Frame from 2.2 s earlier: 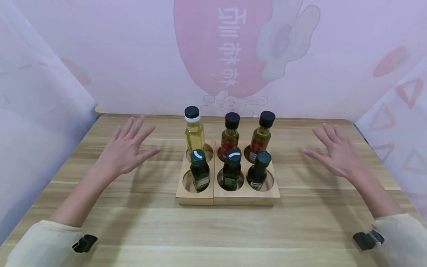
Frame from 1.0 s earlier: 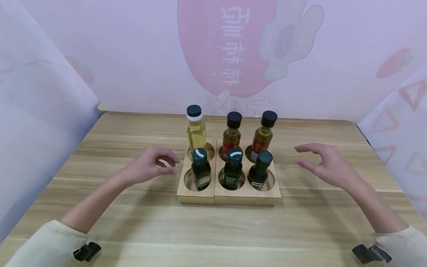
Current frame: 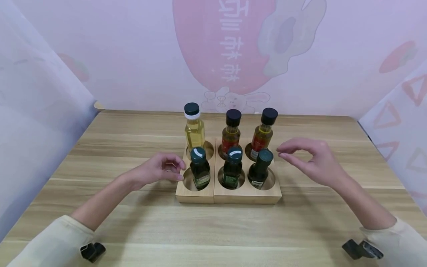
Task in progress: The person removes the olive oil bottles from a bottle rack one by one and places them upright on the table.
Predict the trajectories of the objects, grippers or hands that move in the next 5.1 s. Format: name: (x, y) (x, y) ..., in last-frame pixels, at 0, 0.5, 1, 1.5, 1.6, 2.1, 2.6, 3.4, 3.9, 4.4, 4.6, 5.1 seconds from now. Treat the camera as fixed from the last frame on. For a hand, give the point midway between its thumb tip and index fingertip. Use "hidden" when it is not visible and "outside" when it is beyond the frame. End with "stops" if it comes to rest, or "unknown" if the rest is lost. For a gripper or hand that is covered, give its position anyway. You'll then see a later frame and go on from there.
small dark green olive oil bottle with cream label: (260, 168) (260, 168) (260, 168) (260, 168) (260, 168) (264, 167) (266, 166) (279, 155) (289, 150) (297, 144) (299, 143) (301, 140)
right hand: (272, 154) (261, 156) (257, 159) (255, 158) (256, 159) (261, 156) (265, 152) (281, 139) (293, 131) (302, 125) (304, 125) (305, 123)

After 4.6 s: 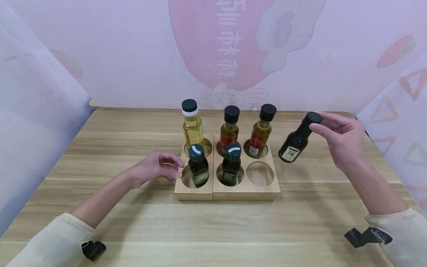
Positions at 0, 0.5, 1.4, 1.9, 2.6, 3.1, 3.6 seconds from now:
small dark green olive oil bottle with cream label: (298, 139) (299, 137) (302, 136) (304, 133) (302, 129) (306, 127) (307, 123)
right hand: (302, 121) (304, 119) (308, 117) (308, 116) (304, 113) (308, 110) (308, 106)

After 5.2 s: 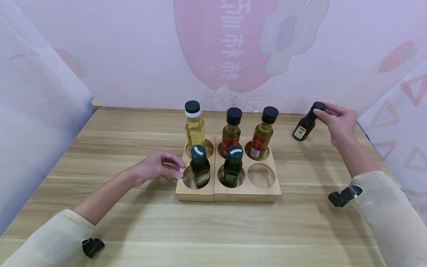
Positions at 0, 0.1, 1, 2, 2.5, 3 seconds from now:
right hand: (308, 106) (308, 106) (308, 107) (317, 92) (302, 97) (289, 105)

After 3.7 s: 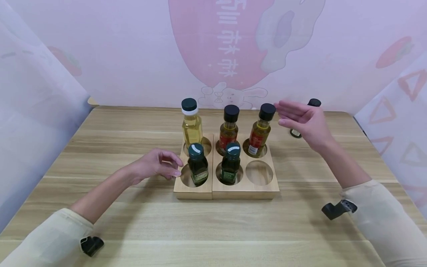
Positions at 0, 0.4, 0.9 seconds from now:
right hand: (269, 112) (265, 116) (261, 116)

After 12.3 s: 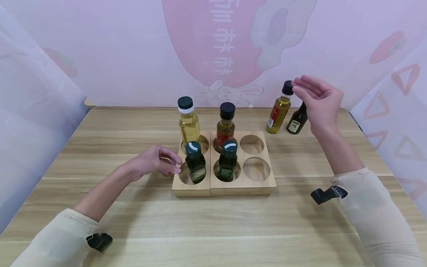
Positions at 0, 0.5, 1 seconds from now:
right hand: (287, 83) (274, 93) (268, 98)

